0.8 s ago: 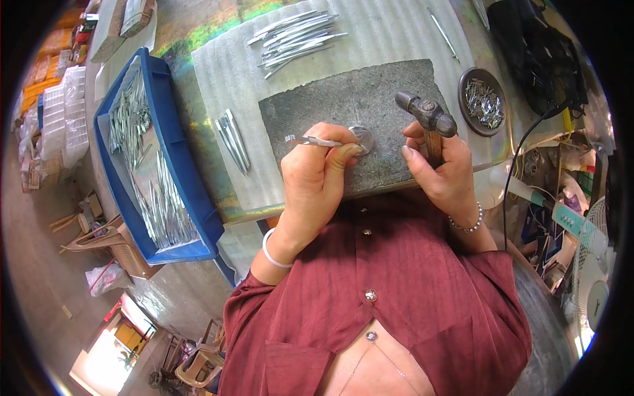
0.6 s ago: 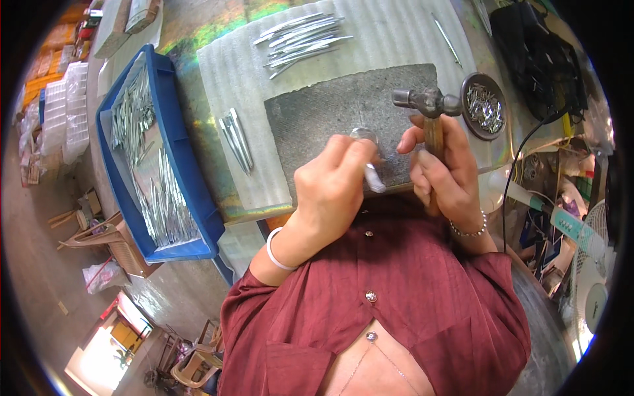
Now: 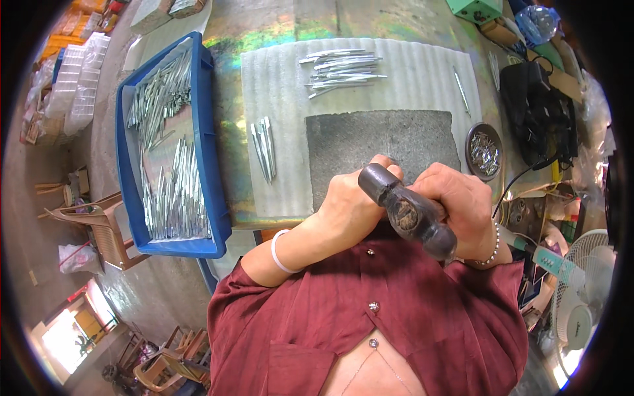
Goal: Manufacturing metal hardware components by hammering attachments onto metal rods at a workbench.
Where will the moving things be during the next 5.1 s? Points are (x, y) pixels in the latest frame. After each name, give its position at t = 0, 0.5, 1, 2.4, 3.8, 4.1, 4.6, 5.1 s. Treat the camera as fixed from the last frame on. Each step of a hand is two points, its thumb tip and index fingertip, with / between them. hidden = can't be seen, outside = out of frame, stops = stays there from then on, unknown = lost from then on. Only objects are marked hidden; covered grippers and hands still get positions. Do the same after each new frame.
ball-peen hammer with wooden handle: (409, 214) (453, 209) (469, 224) (420, 140) stops
slim silver metal compass piece: (394, 192) (398, 186) (402, 188) (344, 134) (409, 180) (417, 186) (410, 202) (417, 210)
left hand: (390, 193)/(395, 180) (385, 183)/(393, 178) (387, 185)/(393, 178) (368, 152)/(368, 129) (399, 196)/(401, 181) (403, 203)/(405, 190) (409, 203)/(407, 194) (432, 199)/(420, 193)
right hand: (409, 209)/(415, 191) (460, 242)/(467, 201) (476, 263)/(486, 225) (444, 161)/(443, 133) (416, 191)/(419, 177) (415, 193)/(421, 179) (421, 165)/(426, 176) (431, 159)/(435, 175)

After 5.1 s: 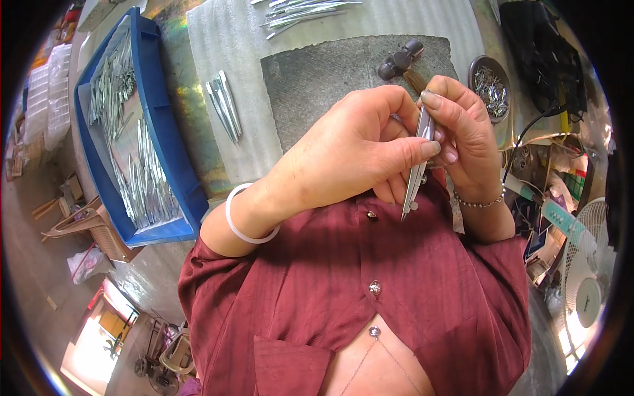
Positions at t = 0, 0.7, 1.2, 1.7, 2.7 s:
slim silver metal compass piece: (417, 160) (429, 167) (443, 165) (434, 165) (435, 165)
left hand: (437, 145)/(420, 137) (449, 152)/(431, 148) (462, 139)/(445, 149) (458, 138)/(439, 147) (459, 136)/(437, 151)
right hand: (432, 92)/(438, 113) (461, 113)/(457, 123) (472, 109)/(467, 120) (465, 111)/(458, 118) (464, 112)/(455, 118)

